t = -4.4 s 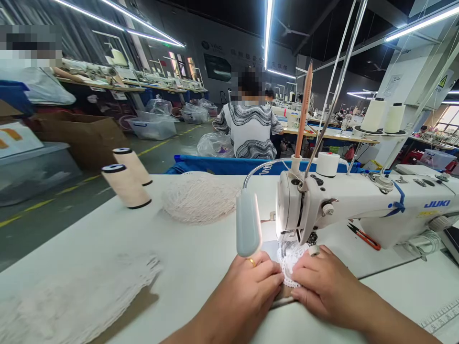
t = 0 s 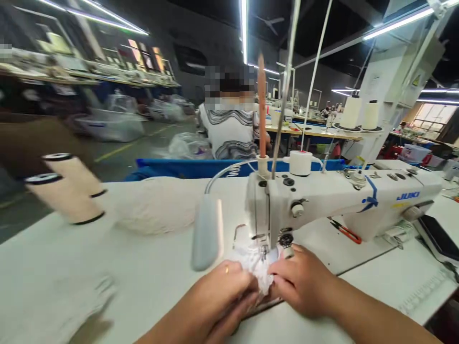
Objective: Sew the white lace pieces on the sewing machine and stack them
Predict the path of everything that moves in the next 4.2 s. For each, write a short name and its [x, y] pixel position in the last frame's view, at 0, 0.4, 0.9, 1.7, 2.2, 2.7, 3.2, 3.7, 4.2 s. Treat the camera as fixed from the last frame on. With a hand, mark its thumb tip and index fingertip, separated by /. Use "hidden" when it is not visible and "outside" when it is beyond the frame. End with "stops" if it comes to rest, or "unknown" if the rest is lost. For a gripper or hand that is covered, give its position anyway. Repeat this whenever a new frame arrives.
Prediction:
white lace piece: [257, 267] [260, 277] [261, 276] [260, 277] [257, 270] [259, 266] [254, 260] [256, 255] [257, 254]
right hand: [275, 277]/[272, 280] [278, 281]/[273, 286] [281, 279]/[278, 288] [282, 276]/[275, 287] [283, 281]/[273, 291] [284, 278]/[271, 283] [284, 280]/[272, 287] [279, 269]/[266, 272] [278, 268]/[266, 268]

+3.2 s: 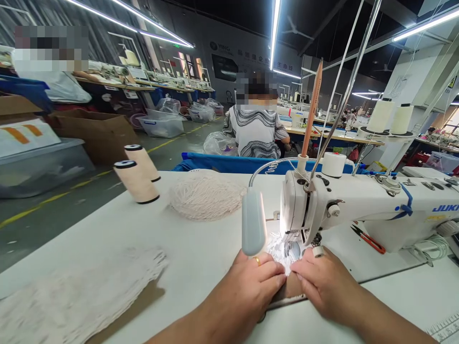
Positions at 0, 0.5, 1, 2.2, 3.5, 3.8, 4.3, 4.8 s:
white lace piece: [280, 252] [281, 247] [283, 247] [280, 290] [279, 295] [282, 295] [279, 299] [276, 304]
left hand: [270, 283]/[284, 289] [273, 258]/[275, 273] [276, 253]/[276, 265] [292, 272]/[277, 280] [297, 267]/[275, 290] [297, 271]/[277, 290] unknown
right hand: [306, 276]/[295, 281] [302, 265]/[290, 266] [301, 263]/[290, 262] [288, 284]/[294, 281] [304, 277]/[305, 286] [311, 270]/[304, 278] [326, 268]/[324, 267] [294, 283]/[296, 277]

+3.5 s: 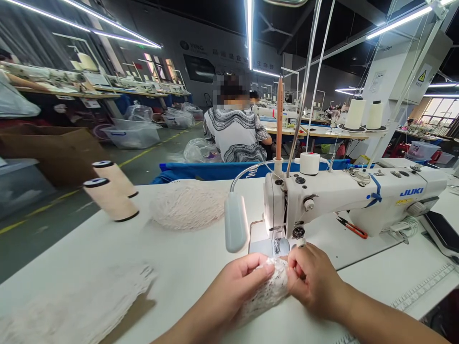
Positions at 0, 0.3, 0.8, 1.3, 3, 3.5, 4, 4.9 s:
white lace piece: [269, 289] [271, 288] [269, 292] [266, 297] [268, 295] [264, 294] [263, 283] [261, 268]
right hand: [293, 270]/[293, 277] [299, 263]/[292, 270] [312, 258]/[310, 258] [280, 275]/[285, 270] [276, 286]/[276, 259] [275, 284]/[276, 259] [287, 273]/[281, 265] [288, 278]/[274, 286]

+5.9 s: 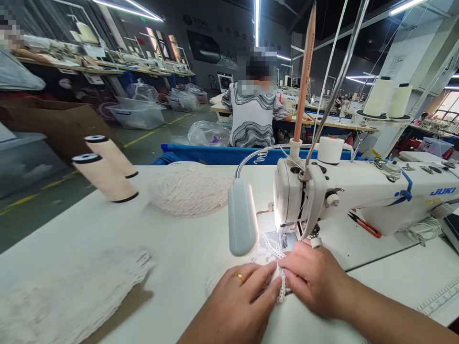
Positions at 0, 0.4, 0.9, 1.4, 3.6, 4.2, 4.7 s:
white lace piece: [268, 258] [268, 257] [270, 255] [270, 255] [284, 279] [282, 275] hidden
left hand: [255, 292]/[282, 281] [258, 290]/[282, 282] [260, 289]/[280, 286] [261, 291]/[285, 283] [269, 296]/[281, 313] [258, 309]/[276, 324] unknown
right hand: [292, 267]/[284, 276] [295, 266]/[284, 271] [303, 266]/[293, 270] [292, 265]/[284, 271] [305, 274]/[298, 280] [307, 270]/[307, 274] [312, 256]/[309, 255]

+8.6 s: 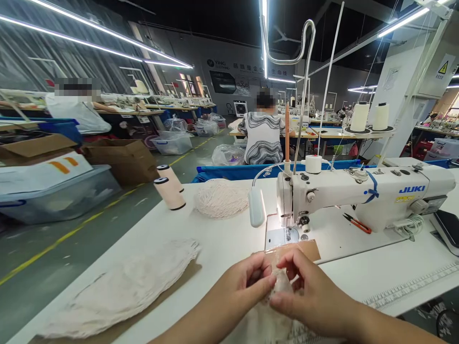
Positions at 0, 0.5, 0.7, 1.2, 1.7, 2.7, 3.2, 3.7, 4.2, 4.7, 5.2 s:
white lace piece: [276, 301] [300, 291] [303, 278] [296, 262] [296, 257] [294, 258] [294, 258] [293, 259] [294, 257] stops
left hand: [284, 274]/[263, 287] [292, 276]/[275, 283] [284, 260]/[280, 263] [282, 252]/[285, 263] [279, 251]/[288, 260] [274, 258]/[287, 265] [274, 258]/[286, 261] [275, 259]/[288, 263] [276, 256]/[286, 260] [277, 258]/[289, 258] [276, 256]/[289, 255]
right hand: [268, 297]/[276, 278] [302, 269]/[303, 274] [301, 250]/[302, 254] [297, 256]/[291, 259] [300, 250]/[291, 250] [302, 259]/[293, 261] [302, 259]/[291, 260] [302, 261]/[290, 261] [301, 258]/[291, 259] [303, 256]/[295, 261] [303, 252]/[294, 254]

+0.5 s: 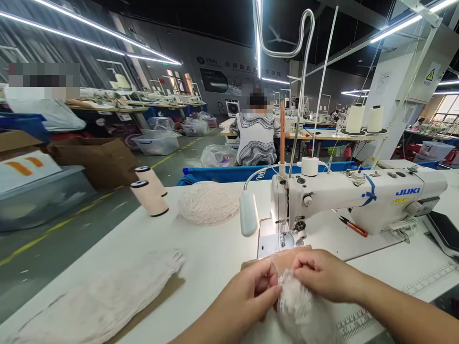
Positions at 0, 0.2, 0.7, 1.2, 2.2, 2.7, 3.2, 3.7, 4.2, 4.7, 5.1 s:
white lace piece: [297, 304] [300, 287] [292, 271] [292, 265] [290, 266] [290, 266] [288, 267] [289, 265] [290, 266] [289, 262] [290, 261]
left hand: [288, 288]/[269, 296] [279, 269]/[274, 273] [276, 261]/[280, 272] [274, 260]/[283, 269] [268, 268]/[282, 275] [268, 267]/[281, 270] [270, 268]/[283, 272] [271, 265]/[281, 269] [271, 267]/[284, 267] [270, 265]/[284, 264] [271, 264]/[284, 261]
right hand: [299, 279]/[300, 284] [297, 257]/[298, 262] [293, 263]/[286, 267] [296, 257]/[286, 257] [298, 266]/[289, 270] [298, 266]/[286, 269] [298, 269]/[286, 269] [297, 266]/[286, 268] [299, 264]/[291, 269] [299, 259]/[290, 262] [298, 255]/[289, 259]

